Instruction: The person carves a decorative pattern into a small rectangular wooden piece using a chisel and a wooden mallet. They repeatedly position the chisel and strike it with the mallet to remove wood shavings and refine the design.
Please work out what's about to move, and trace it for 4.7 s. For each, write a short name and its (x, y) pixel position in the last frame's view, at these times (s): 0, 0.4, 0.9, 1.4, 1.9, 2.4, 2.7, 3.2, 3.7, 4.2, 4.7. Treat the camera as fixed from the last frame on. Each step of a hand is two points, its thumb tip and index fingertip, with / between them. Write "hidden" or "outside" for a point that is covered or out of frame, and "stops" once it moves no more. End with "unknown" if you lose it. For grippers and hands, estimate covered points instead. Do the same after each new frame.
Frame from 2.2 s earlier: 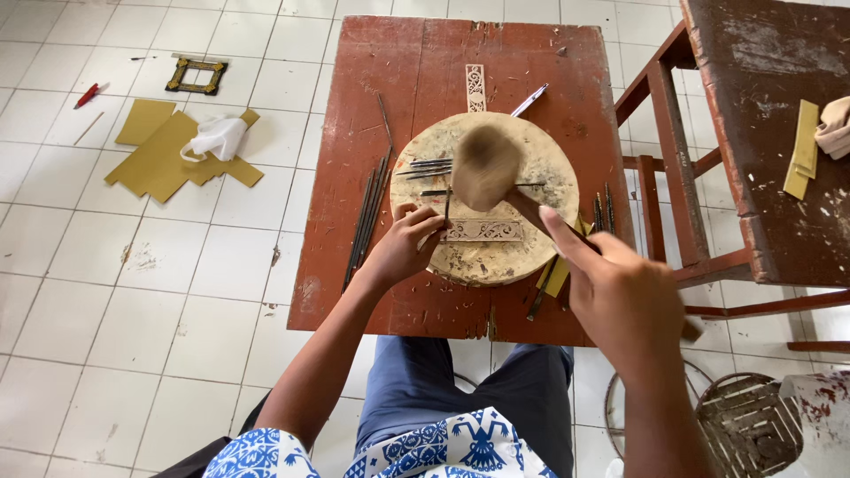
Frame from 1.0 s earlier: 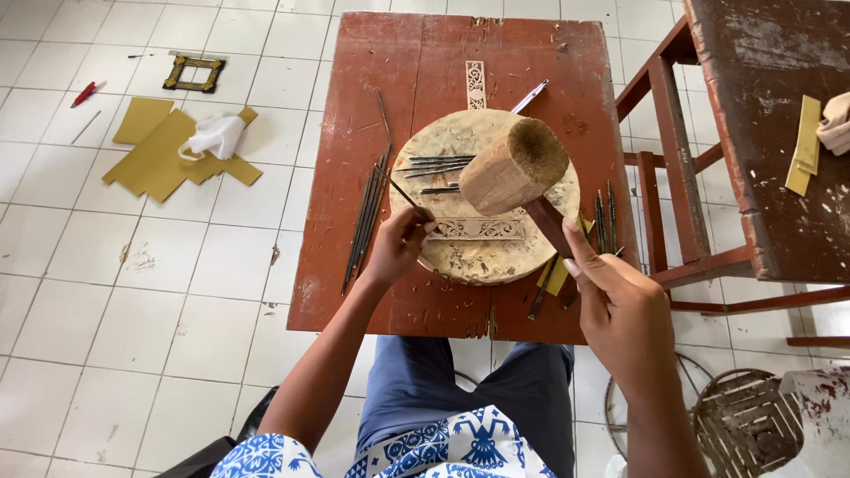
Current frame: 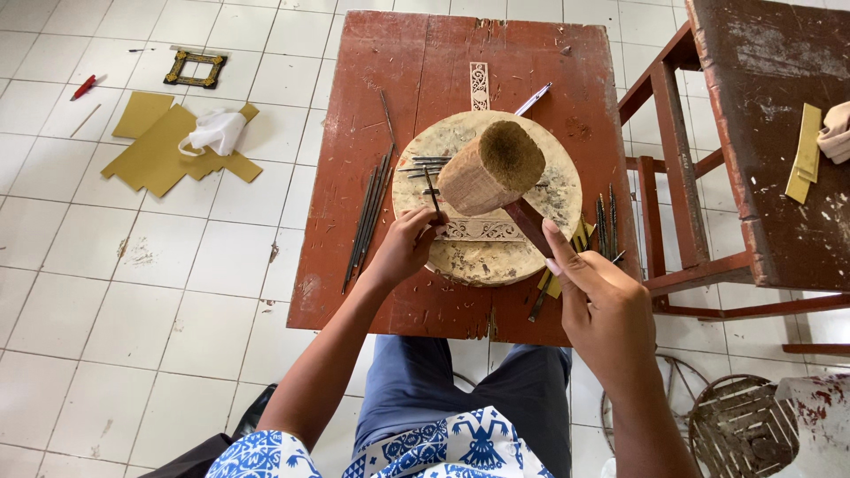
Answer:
wooden mallet: (503, 185) (501, 188) (510, 147) (495, 171) (529, 175) (544, 200) (550, 202) (554, 208) (558, 212) (556, 216) (555, 219)
thin metal chisel: (433, 197) (441, 210) (444, 201) (452, 213) (430, 227) (415, 213) (412, 210) (409, 223) (423, 238) (400, 241) (410, 237)
left hand: (443, 227)/(446, 223) (446, 228)/(448, 222) (442, 227)/(451, 222) (442, 232)/(452, 223) (440, 232)/(443, 226) (437, 234)/(440, 229) (437, 232)/(442, 228) (438, 238)/(441, 234) (440, 239)/(447, 235) (430, 241)/(438, 237) (430, 237)/(441, 239)
right hand: (558, 267)/(545, 226) (555, 266)/(541, 227) (568, 237)/(553, 198) (561, 246)/(535, 211) (583, 264)/(567, 222) (582, 279)/(581, 240) (585, 283)/(589, 243) (587, 288)/(591, 248) (591, 290)/(596, 251) stops

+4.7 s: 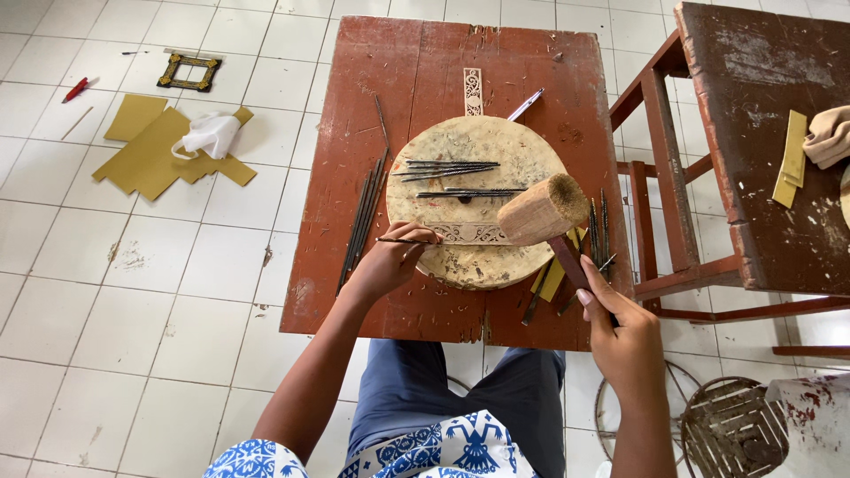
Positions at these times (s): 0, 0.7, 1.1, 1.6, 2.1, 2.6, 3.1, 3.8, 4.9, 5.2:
wooden mallet: (549, 224) (547, 232) (551, 234) (547, 237) (550, 239) (551, 241) (539, 241) (532, 245) (491, 188) (451, 167)
thin metal chisel: (405, 242) (406, 225) (421, 195) (412, 216) (427, 226) (417, 205) (426, 204) (409, 219) (420, 218) (420, 217)
left hand: (425, 242)/(436, 244) (426, 236)/(435, 233) (429, 226)/(433, 229) (428, 241)/(433, 241) (433, 241)/(441, 239) (426, 235)/(433, 232) (425, 240)/(427, 227) (424, 235)/(435, 233) stops
right hand: (582, 301)/(586, 260) (579, 305)/(583, 265) (581, 308)/(585, 267) (577, 309)/(580, 271) (579, 309)/(583, 272) (582, 312)/(584, 275) (569, 309)/(572, 272) (563, 310)/(564, 276) (549, 269)/(538, 228) (535, 240)/(500, 195)

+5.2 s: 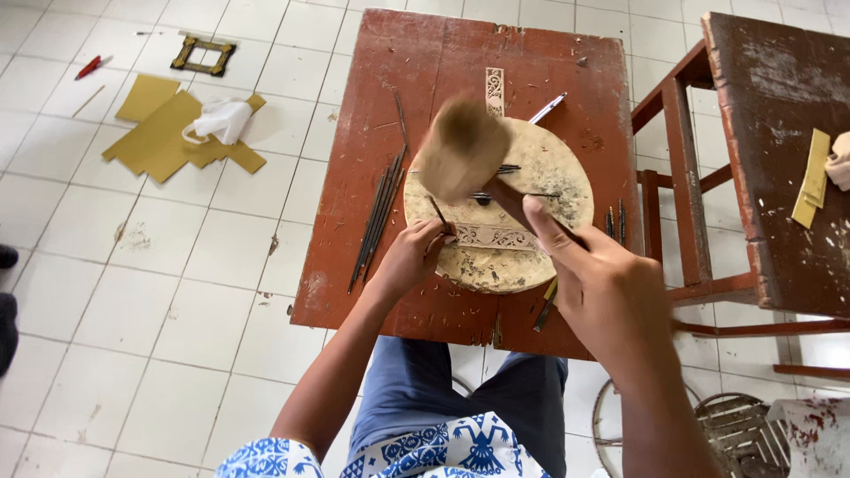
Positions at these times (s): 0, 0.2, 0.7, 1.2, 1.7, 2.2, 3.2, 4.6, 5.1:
wooden mallet: (482, 169) (488, 208) (558, 212) (556, 223) (547, 213) (486, 163) (584, 231) (592, 318) (588, 323)
thin metal chisel: (440, 215) (441, 230) (420, 227) (429, 217) (433, 218) (444, 214) (405, 211) (422, 205) (422, 202)
left hand: (449, 236)/(454, 235) (448, 243)/(455, 241) (444, 239)/(451, 234) (449, 236)/(451, 232) (449, 238)/(452, 229) (453, 237)/(454, 230) (428, 227)/(430, 222) (439, 225)/(441, 218) (440, 227)/(443, 225)
right hand: (562, 247)/(532, 200) (552, 271)/(539, 234) (590, 296)/(600, 258) (592, 303)/(599, 265) (585, 294)/(588, 254) (553, 237)/(528, 196) (606, 313)/(617, 277) (591, 382)/(606, 355) (588, 387)/(602, 359)

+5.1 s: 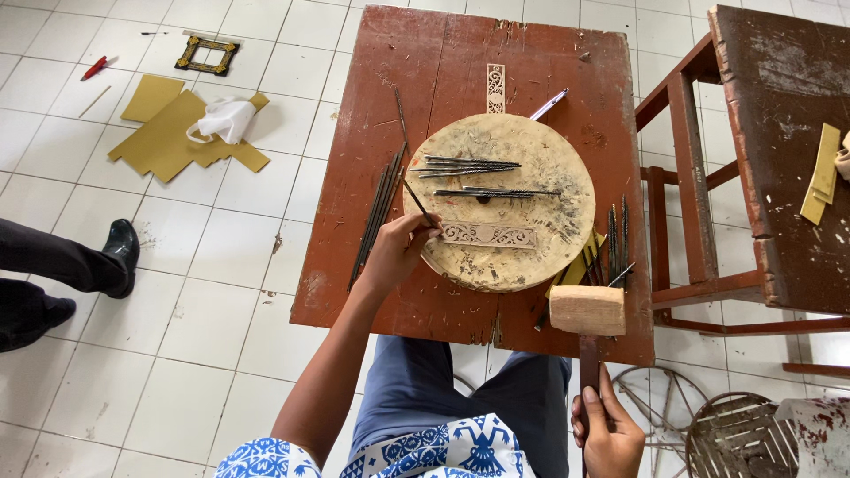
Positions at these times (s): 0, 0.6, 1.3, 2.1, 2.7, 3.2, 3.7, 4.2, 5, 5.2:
wooden mallet: (587, 325) (588, 328) (479, 168) (505, 167) (532, 179) (485, 178) (494, 181) (529, 180) (524, 194) (526, 196)
thin metal chisel: (418, 204) (421, 204) (437, 209) (469, 220) (428, 199) (439, 216) (452, 220) (422, 195) (415, 194) (415, 191)
left hand: (436, 229)/(440, 227) (436, 230)/(441, 224) (435, 233)/(443, 229) (432, 238)/(450, 232) (437, 231)/(441, 224) (442, 231)/(446, 224) (446, 235)/(455, 225) (439, 226)/(438, 222) (431, 225)/(431, 212) (434, 225)/(432, 211)
right hand: (586, 391)/(601, 362) (587, 393)/(602, 366) (558, 248)/(532, 200) (566, 260)/(566, 219) (586, 276)/(587, 233) (549, 257)/(528, 217) (560, 257)/(536, 217) (581, 270)/(572, 229) (573, 278)/(566, 238) (575, 278)/(565, 240)

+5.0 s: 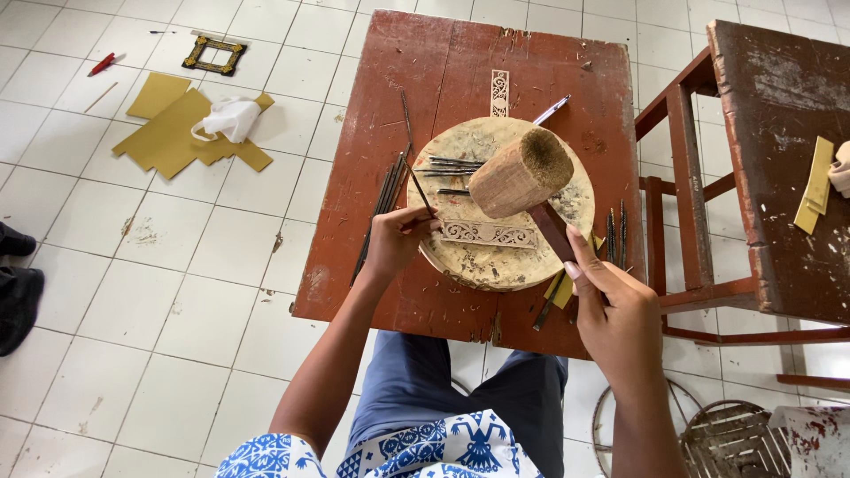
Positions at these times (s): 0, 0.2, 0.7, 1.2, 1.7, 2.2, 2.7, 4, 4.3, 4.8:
wooden mallet: (530, 190) (531, 192) (533, 197) (535, 201) (519, 175) (483, 147) (480, 167) (475, 176) (463, 175) (464, 191)
thin metal chisel: (421, 191) (421, 188) (420, 191) (423, 190) (434, 192) (440, 201) (437, 214) (437, 213) (438, 215) (428, 224)
left hand: (436, 222)/(437, 209) (439, 222)/(438, 208) (439, 224)/(437, 211) (439, 220)/(437, 211) (445, 224)/(444, 215) (444, 228)/(445, 221) (445, 233)/(443, 228) (443, 226)/(445, 221) (442, 226)/(444, 220) (439, 233)/(446, 233)
right hand: (576, 272)/(569, 233) (578, 272)/(568, 235) (578, 275)/(571, 237) (577, 277)/(571, 238) (567, 258)/(558, 219) (545, 225)/(523, 182) (548, 243)/(528, 194) (535, 244)/(515, 208) (534, 241)/(505, 205) (532, 258)/(504, 222)

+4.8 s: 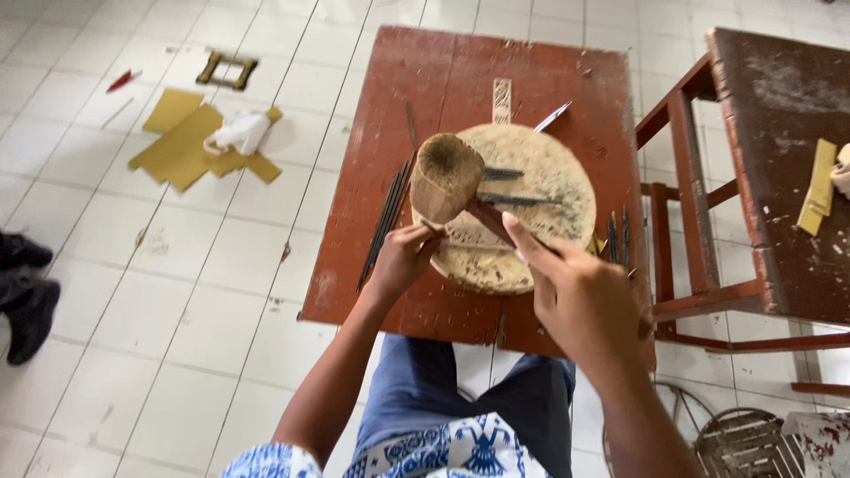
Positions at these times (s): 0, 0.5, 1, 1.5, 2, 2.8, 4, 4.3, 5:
wooden mallet: (465, 194) (484, 178) (546, 177) (564, 209) (599, 282) (616, 337) (607, 347) (606, 347) (602, 336)
thin metal chisel: (432, 228) (441, 215) (418, 215) (421, 211) stops
left hand: (442, 237)/(449, 237) (442, 234)/(448, 228) (440, 228)/(439, 227) (439, 227)/(438, 218) (447, 223)/(445, 218) (439, 229)/(446, 222) stops
right hand: (531, 258)/(503, 224) (553, 253)/(525, 216) (587, 271)/(595, 231) (592, 299)/(603, 263) (605, 355)/(619, 326) (611, 400)/(630, 376) (605, 409)/(622, 389) (603, 409)/(620, 389) (605, 398)/(618, 375)

